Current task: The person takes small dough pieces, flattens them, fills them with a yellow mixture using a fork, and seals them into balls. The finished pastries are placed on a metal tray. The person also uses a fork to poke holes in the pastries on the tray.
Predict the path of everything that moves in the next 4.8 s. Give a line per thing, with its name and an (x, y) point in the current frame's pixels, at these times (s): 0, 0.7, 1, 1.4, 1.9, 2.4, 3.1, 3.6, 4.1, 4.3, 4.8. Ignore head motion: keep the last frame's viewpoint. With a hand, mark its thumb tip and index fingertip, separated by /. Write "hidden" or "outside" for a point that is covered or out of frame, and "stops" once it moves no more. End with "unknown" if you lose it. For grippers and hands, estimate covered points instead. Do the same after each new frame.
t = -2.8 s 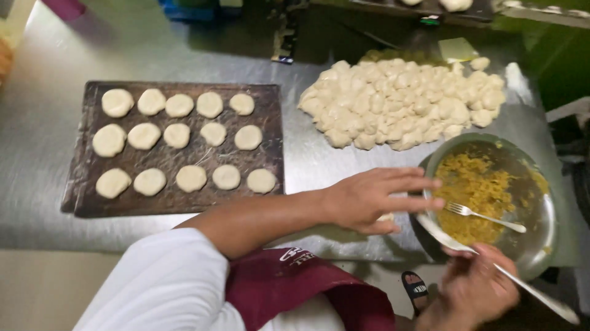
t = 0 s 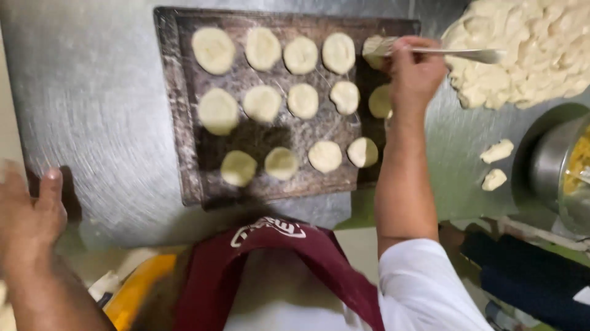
metal fork: (442, 52) (443, 92) (455, 94) (399, 85) (343, 95) (304, 75) (271, 162) (324, 165) (378, 175) (376, 172) (416, 161)
metal baking tray of fifteen pastries: (295, 106) (295, 106) (295, 106) (295, 106) (295, 106) (295, 106) (295, 106) (295, 106) (295, 106) (295, 106) (307, 109)
left hand: (50, 169)/(9, 167) (142, 229)/(102, 223) (158, 256)/(103, 255) (150, 271)/(137, 269) (114, 254)/(107, 248) (97, 258)/(98, 262) (101, 248)/(97, 245) (112, 245)/(114, 243) (109, 295)/(125, 290) (120, 289)/(139, 268) (199, 191)/(191, 172)
right hand: (398, 38)/(401, 39) (418, 91)/(420, 91) (424, 92)/(427, 93) (372, 88)/(376, 88) (319, 93)/(323, 93) (281, 90)/(288, 92) (252, 157)/(253, 157) (299, 158)/(301, 156) (340, 157)/(345, 162) (343, 156)/(346, 159) (391, 152)/(394, 153)

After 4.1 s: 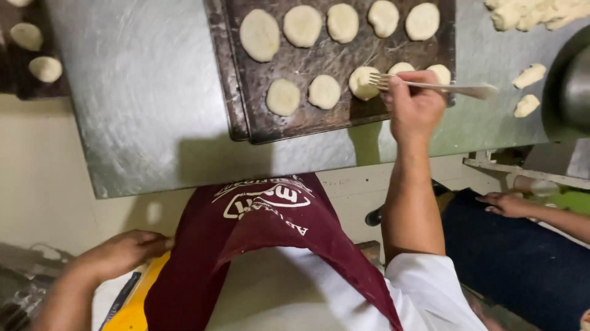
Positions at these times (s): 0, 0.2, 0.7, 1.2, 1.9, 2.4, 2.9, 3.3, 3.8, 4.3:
metal fork: (431, 86) (427, 86) (462, 77) (525, 72) (569, 86) (491, 94) stops
metal baking tray of fifteen pastries: (341, 39) (341, 39) (345, 37) (337, 33) (329, 30) (331, 37) (451, 30) outside outside hidden
left hand: (169, 236)/(179, 237) (185, 222)/(195, 208) (253, 119)/(241, 103) (244, 103)/(226, 92) (259, 88)/(234, 86) (236, 65)/(222, 83) (310, 66)/(315, 21) outside (433, 100)/(420, 82) (405, 125)/(403, 108)
right hand: (389, 74)/(395, 79) (391, 76)/(394, 78) (436, 71)/(439, 73) (480, 71)/(483, 70) (524, 86)/(528, 87) (472, 55)/(460, 68) (556, 113)/(562, 106) outside outside outside

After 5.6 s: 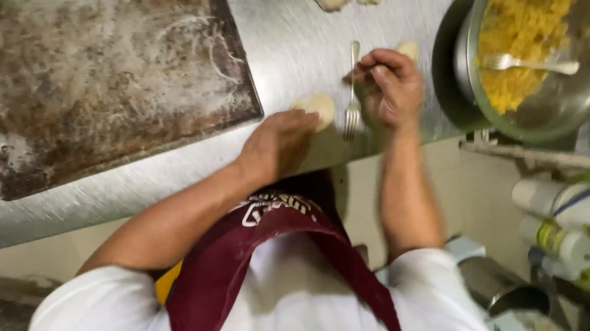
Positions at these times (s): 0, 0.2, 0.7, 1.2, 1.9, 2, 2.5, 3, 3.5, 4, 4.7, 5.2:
metal fork: (353, 89) (363, 82) (331, 146) (569, 102) (548, 111) (556, 108) (540, 101) (541, 102) (527, 61) stops
small dough piece: (314, 110) (316, 112) (311, 101) (351, 81) (412, 52) (443, 59) (530, 69) (534, 69) (438, 74) (355, 82) (340, 93) (332, 89)
left hand: (310, 155)/(315, 120) (306, 115)/(300, 99) (298, 106)/(294, 82) (284, 90)/(277, 71) (430, 50)/(416, 35) (469, 56)/(454, 35) (566, 37)/(557, 52) (573, 54)/(560, 48) (455, 68)/(452, 51) (341, 93)/(340, 76) (339, 96)/(335, 87) (337, 98)/(334, 82)
right hand: (375, 64)/(365, 54) (358, 92)/(360, 87) (354, 134)/(351, 133) outside/(588, 113) (573, 108)/(569, 99) (589, 105)/(586, 95) outside outside (498, 68)/(487, 55) (392, 65)/(389, 61) (354, 93)/(352, 86) (341, 96)/(338, 90)

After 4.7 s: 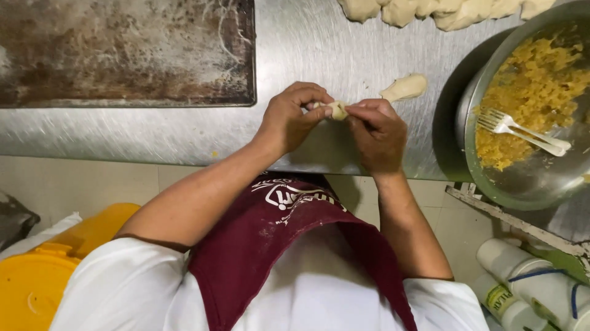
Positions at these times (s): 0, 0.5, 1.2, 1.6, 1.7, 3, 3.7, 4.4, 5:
small dough piece: (404, 88) (404, 88) (404, 88) (404, 88) (404, 88) (404, 88) (397, 89) (368, 123) (373, 135)
left hand: (333, 113)/(331, 102) (332, 113)/(334, 97) (289, 134)/(298, 86) (204, 126)/(196, 96) (218, 125)/(206, 89) (134, 192)/(144, 184) (240, 170)/(260, 157) (367, 170)/(374, 142) (372, 124)/(367, 119)
right hand: (348, 115)/(348, 108) (336, 113)/(334, 106) (354, 92)/(341, 70) (344, 54)/(318, 37) (347, 62)/(335, 52) outside (397, 96)/(410, 76) (399, 102)/(400, 82) (531, 142)/(532, 138)

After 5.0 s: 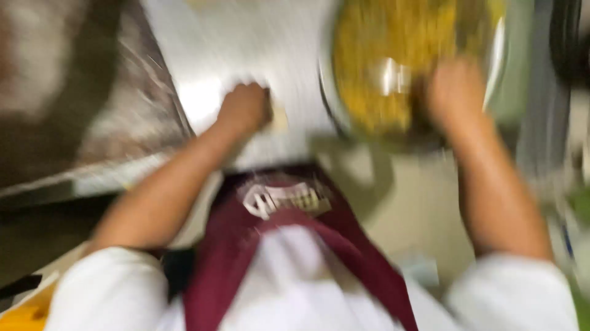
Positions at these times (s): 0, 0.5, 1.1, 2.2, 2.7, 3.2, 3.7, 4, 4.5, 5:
metal fork: (422, 83) (408, 80) (402, 78) (394, 117) (391, 116) (410, 82) (402, 74) stops
small dough piece: (275, 117) (228, 147) (226, 230) (247, 148) (291, 107) (408, 69) (341, 106) (239, 103) (265, 119) (255, 116)
left hand: (265, 106)/(263, 102) (226, 152)/(232, 143) (223, 230)/(232, 224) (246, 153)/(239, 138) (289, 105)/(283, 92) (390, 63)/(394, 61) (344, 112)/(342, 81) (265, 124)/(245, 83) (270, 123)/(269, 119) (261, 118)/(255, 92)
right hand: (427, 85)/(429, 81) (416, 78)/(419, 71) (415, 67)/(421, 81) (403, 127)/(392, 121) (410, 117)/(397, 116) (446, 107)/(435, 94) (374, 100)/(363, 88) (263, 128)/(257, 107) (278, 117)/(275, 117) (264, 110)/(252, 87)

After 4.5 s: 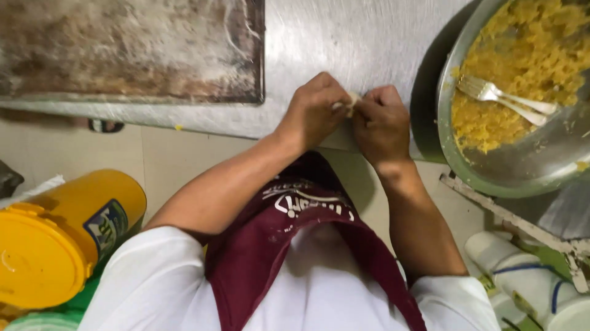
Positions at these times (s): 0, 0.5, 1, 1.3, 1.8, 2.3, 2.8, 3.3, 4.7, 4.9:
metal fork: (505, 104) (505, 104) (505, 104) (505, 104) (505, 104) (505, 104) (505, 104) (505, 104) (495, 105) (488, 98)
small dough piece: (348, 104) (348, 101) (331, 100) (321, 100) outside outside hidden hidden hidden hidden
small dough piece: hidden hidden hidden hidden hidden hidden hidden outside (357, 107) (370, 105)
left hand: (345, 108)/(346, 103) (345, 101)/(350, 70) (220, 79)/(212, 27) outside outside outside outside outside (350, 106)/(343, 84) (357, 116)/(355, 102)
right hand: (359, 105)/(356, 103) (348, 93)/(352, 65) (306, 55)/(311, 34) (338, 108)/(351, 85) outside outside outside outside (522, 105)/(518, 101) (504, 107)/(508, 99)

